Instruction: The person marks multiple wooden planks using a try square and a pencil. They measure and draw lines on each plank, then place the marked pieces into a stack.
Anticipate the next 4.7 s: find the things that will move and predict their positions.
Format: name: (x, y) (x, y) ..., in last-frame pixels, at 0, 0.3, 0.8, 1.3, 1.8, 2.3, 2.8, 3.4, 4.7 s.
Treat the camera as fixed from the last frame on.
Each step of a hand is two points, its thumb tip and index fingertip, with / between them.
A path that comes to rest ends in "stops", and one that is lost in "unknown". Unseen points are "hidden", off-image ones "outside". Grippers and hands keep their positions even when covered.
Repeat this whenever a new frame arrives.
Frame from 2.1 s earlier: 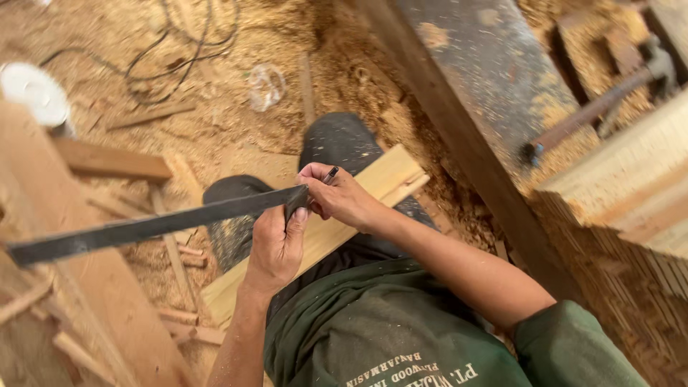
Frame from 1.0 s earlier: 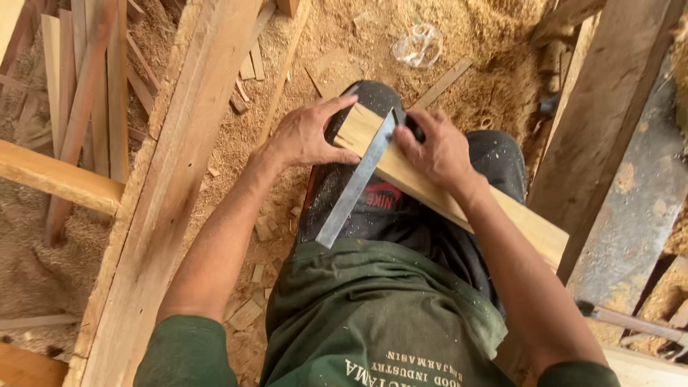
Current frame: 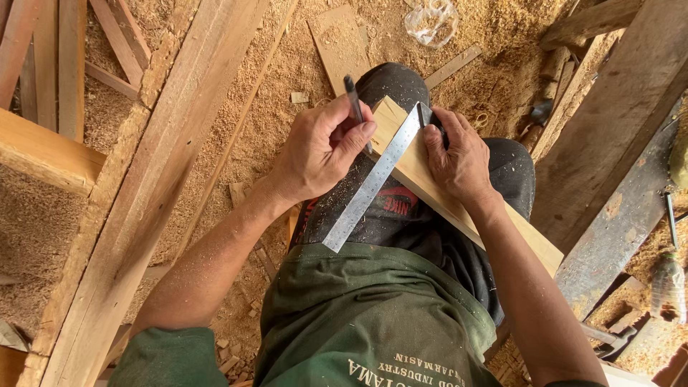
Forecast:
metal try square with black handle: (384, 164) (383, 164) (383, 164) (385, 164) (382, 160) (356, 115) (259, 45) (371, 146) (367, 159)
black marking pen: (357, 111) (363, 126) (370, 133) (378, 140) (353, 136) (300, 126) (214, 110) (343, 157) (337, 142)
slotted pale wooden plank: (457, 189) (455, 188) (456, 188) (459, 188) (461, 186) (450, 186) (630, 147) (463, 183) (447, 182)
left hand: (370, 126)/(369, 132) (381, 135)/(376, 138) (387, 137)/(379, 137) (394, 141)/(390, 136) (366, 160)/(348, 173) (338, 155)/(348, 179) (230, 123)/(260, 150) (349, 165)/(355, 193) (354, 143)/(352, 143)
right hand: (429, 125)/(434, 109) (429, 125)/(433, 107) (429, 125)/(433, 106) (429, 125)/(435, 107) (427, 125)/(432, 107) (411, 204)/(439, 141) (576, 191)/(586, 165) (450, 217)/(432, 217) (414, 125)/(422, 109)

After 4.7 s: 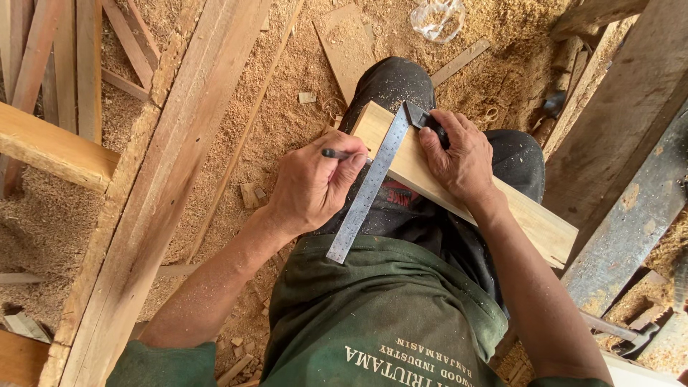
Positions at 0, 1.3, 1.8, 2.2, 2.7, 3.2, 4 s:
metal try square with black handle: (378, 167) (469, 147) (562, 253) (511, 221) (518, 250) (513, 245) (513, 244)
black marking pen: (344, 156) (380, 122) (493, 220) (497, 299) (619, 346) (607, 326) (589, 268)
slotted pale wooden plank: (460, 185) (485, 197) (488, 195) (472, 186) (498, 201) (499, 196) (499, 194)
left hand: (360, 156)/(359, 155) (385, 136)/(375, 156) (533, 200)/(518, 186) (532, 178)/(537, 165) (488, 238)/(579, 207) (488, 231)/(576, 203) (494, 229)/(574, 207)
right hand: (423, 131)/(431, 114) (501, 122)/(487, 115) (512, 205)/(491, 175) (533, 299)/(489, 270) (651, 344)/(611, 310) (634, 321)/(610, 294) (614, 262)/(593, 244)

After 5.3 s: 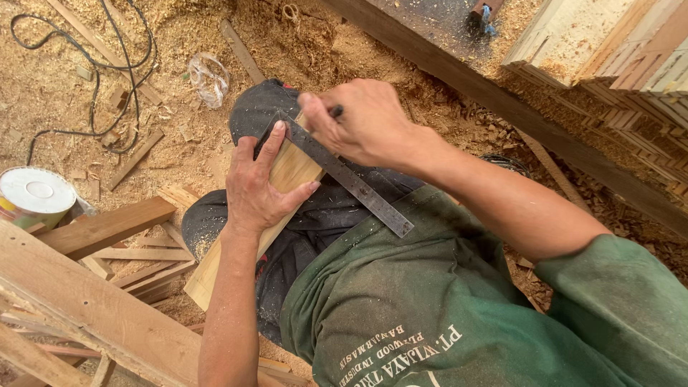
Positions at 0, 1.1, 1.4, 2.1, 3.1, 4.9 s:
metal try square with black handle: (333, 168) (406, 30) outside outside outside hidden
black marking pen: (331, 113) hidden hidden outside outside hidden
slotted pale wooden plank: (264, 204) (275, 192) (309, 174) (321, 136) outside outside
left hand: (320, 187)/(282, 124) (311, 193)/(264, 119) (309, 199)/(284, 135) (319, 172)/(288, 101) outside outside
right hand: (303, 104)/(320, 134) (426, 127)/(436, 115) outside outside outside outside

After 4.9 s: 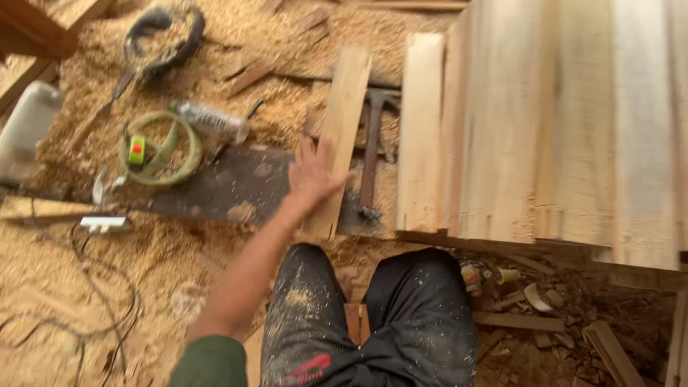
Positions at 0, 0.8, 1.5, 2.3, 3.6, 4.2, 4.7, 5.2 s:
metal try square with black handle: hidden outside outside outside (651, 326) (395, 311) (397, 319) (395, 320)
black marking pen: hidden (679, 221) (675, 225) (674, 226) hidden hidden (493, 362) (466, 355)
slotted pale wooden plank: (337, 143) (272, 121) stops
slotted pale wooden plank: (420, 131) (420, 131) (420, 131) (397, 134) (342, 340) (369, 339) stops
claw hammer: (373, 145) (373, 145) (288, 128) (197, 108) stops
left hand: (350, 175)/(321, 132) (353, 157)/(331, 146) (292, 137)/(283, 138) (399, 149)/(380, 155) (312, 358)/(315, 332) (367, 336)/(375, 267) (366, 334)/(386, 270) (364, 336)/(386, 271)
right hand: (679, 208)/(672, 206) (681, 209)/(675, 208) (679, 221)/(668, 218) outside/(673, 222) (670, 337)/(671, 329) (390, 340)/(400, 336) (515, 357)/(473, 347) (470, 342)/(450, 339)

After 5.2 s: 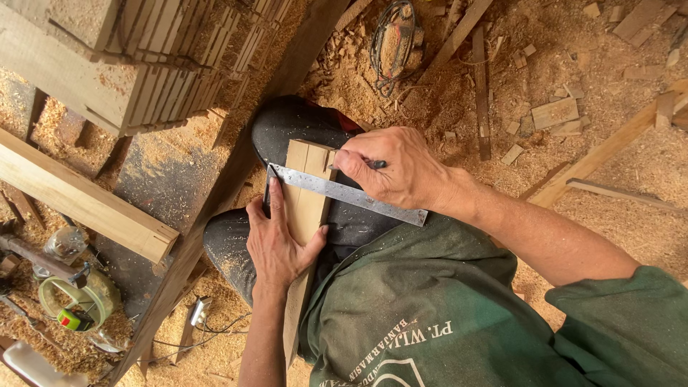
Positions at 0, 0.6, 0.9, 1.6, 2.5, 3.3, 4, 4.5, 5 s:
metal try square with black handle: (333, 190) (323, 189) (326, 191) (322, 210) (158, 322) (201, 335) (203, 330) (274, 224) (291, 234)
black marking pen: (363, 164) (356, 180) (357, 176) (416, 119) (207, 248) (220, 265) (224, 256) (222, 240) (237, 251)
slotted pale wooden plank: (298, 242) (298, 242) (299, 243) (295, 248) (282, 242) (282, 232) (284, 228) (298, 192) (299, 166)
left hand: (326, 231)/(269, 178) (328, 232)/(272, 179) (328, 232)/(273, 180) (313, 241)/(256, 199) (234, 277)/(237, 260) (272, 306)/(254, 278) (276, 307)/(248, 275) (269, 254)/(224, 235) (253, 258)/(260, 254)
right hand: (336, 160)/(345, 167) (325, 175)/(344, 181) (331, 171)/(345, 180) (379, 100)/(397, 141) (238, 249)/(237, 259) (225, 279)/(221, 280) (222, 279)/(218, 280) (241, 188)/(244, 187) (258, 216)/(246, 212)

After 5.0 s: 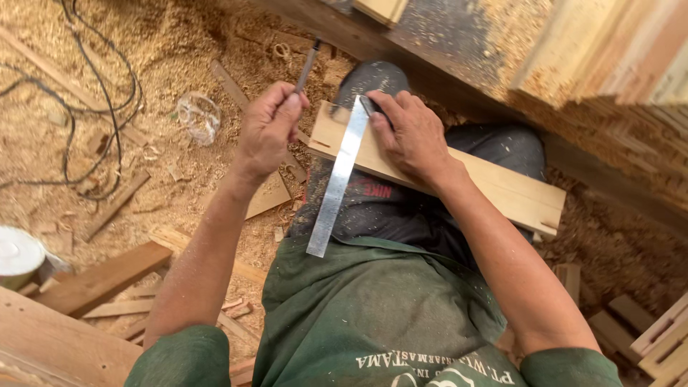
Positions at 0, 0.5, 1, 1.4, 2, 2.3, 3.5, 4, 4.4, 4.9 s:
metal try square with black handle: (345, 161) (343, 158) (342, 156) (341, 155) (343, 154) (342, 155) (255, 115) (184, 107) (278, 119) (350, 160)
black marking pen: (304, 73) (270, 111) (281, 136) (302, 164) (294, 164) (320, 128) (242, 137) (166, 133) (263, 141) (343, 175)
slotted pale wooden plank: (435, 170) (429, 156) (426, 152) (426, 150) (427, 149) (427, 150) (426, 155) (575, 166) (438, 180) (434, 173)
left hand: (294, 100)/(303, 112) (290, 131)/(293, 139) (301, 138)/(300, 139) (321, 160)/(314, 155) (315, 157)/(308, 151) (334, 127)/(331, 113) (255, 148)/(271, 170) (177, 141)/(203, 159) (272, 154)/(284, 172) (347, 188)/(354, 212)
right hand: (374, 118)/(371, 95) (370, 112)/(362, 90) (369, 108)/(360, 87) (366, 109)/(358, 85) (367, 107)/(358, 85) (366, 108)/(357, 85) (409, 186)/(402, 122) (554, 172)/(570, 109) (436, 189)/(418, 185) (386, 126)/(388, 107)

